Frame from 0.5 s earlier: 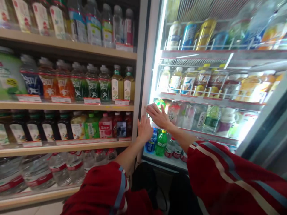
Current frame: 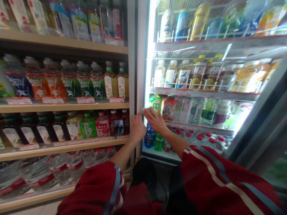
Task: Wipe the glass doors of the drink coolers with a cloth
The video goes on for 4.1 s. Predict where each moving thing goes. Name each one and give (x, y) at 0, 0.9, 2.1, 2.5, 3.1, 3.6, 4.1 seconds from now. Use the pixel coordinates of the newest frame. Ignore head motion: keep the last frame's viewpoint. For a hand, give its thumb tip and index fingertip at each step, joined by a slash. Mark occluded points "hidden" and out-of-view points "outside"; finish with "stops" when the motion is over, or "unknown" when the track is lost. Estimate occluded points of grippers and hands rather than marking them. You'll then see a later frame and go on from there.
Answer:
small pale wiping cloth: (148, 112) (148, 116) (166, 84) (164, 85) (164, 86) (164, 90) (155, 69)
left hand: (142, 126)/(141, 115) (144, 130)/(145, 120) (154, 115)/(154, 105) (153, 110)/(151, 98) (139, 164)/(143, 158) (160, 104)/(164, 97) (147, 74)/(149, 63)
right hand: (149, 120)/(143, 113) (151, 122)/(144, 116) (158, 96)/(156, 87) (158, 97)/(153, 87) (162, 96)/(156, 90) (159, 98)/(155, 91) (151, 82)/(146, 73)

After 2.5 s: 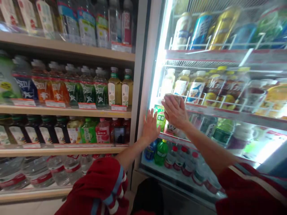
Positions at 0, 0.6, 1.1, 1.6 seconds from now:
small pale wiping cloth: (173, 100) (173, 100) (173, 105) (164, 81)
left hand: (158, 125)/(157, 112) (134, 193)/(140, 183) (166, 125)/(172, 116) (154, 86)/(159, 74)
right hand: (164, 112)/(161, 101) (169, 112)/(163, 105) (166, 114)/(162, 105) (158, 94)/(153, 85)

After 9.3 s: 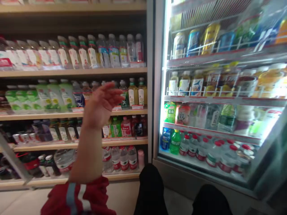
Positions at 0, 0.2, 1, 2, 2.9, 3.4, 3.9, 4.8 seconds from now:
small pale wiping cloth: hidden (214, 98) (172, 103) (175, 105) (177, 111) (177, 108) (174, 104) (172, 106)
left hand: (107, 92)/(117, 89) (139, 101)/(138, 99) (166, 120)/(165, 111) (164, 125)/(165, 116) (164, 124)/(164, 115) (177, 117)/(177, 109) (177, 110)/(176, 103) (173, 113)/(174, 106)

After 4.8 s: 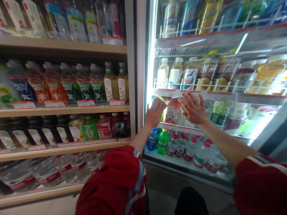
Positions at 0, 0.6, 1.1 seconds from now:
small pale wiping cloth: (160, 102) (152, 98) (157, 99)
left hand: (160, 110)/(162, 102) (156, 107)/(157, 98) (158, 108)/(159, 99)

